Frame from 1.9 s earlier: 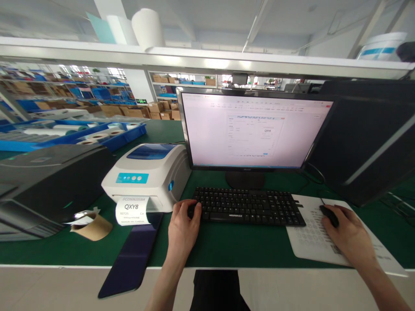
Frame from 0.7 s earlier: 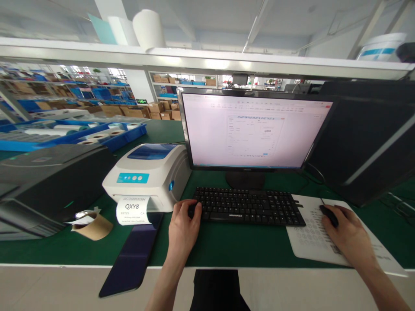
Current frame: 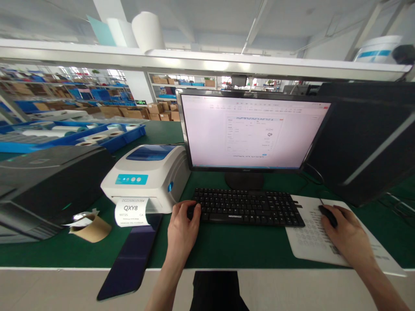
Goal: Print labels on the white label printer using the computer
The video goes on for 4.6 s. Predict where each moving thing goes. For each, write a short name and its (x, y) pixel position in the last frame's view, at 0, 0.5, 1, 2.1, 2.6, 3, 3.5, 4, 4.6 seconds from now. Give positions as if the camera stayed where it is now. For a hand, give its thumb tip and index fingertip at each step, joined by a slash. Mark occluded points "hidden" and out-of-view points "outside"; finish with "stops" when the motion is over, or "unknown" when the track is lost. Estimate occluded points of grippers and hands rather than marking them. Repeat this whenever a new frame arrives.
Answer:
right hand: (324, 217)/(326, 206) (324, 216)/(325, 206) (324, 216)/(325, 206) (323, 216)/(324, 205) (323, 216)/(324, 205) (323, 216)/(323, 205) (322, 216)/(323, 205) (323, 216)/(324, 205) (263, 202)/(260, 196)

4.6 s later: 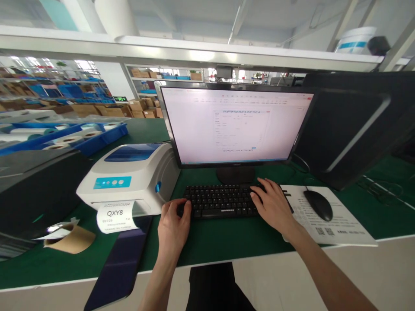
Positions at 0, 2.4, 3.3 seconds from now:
right hand: (253, 194)/(251, 189) (310, 203)/(311, 192) (310, 202)/(311, 192)

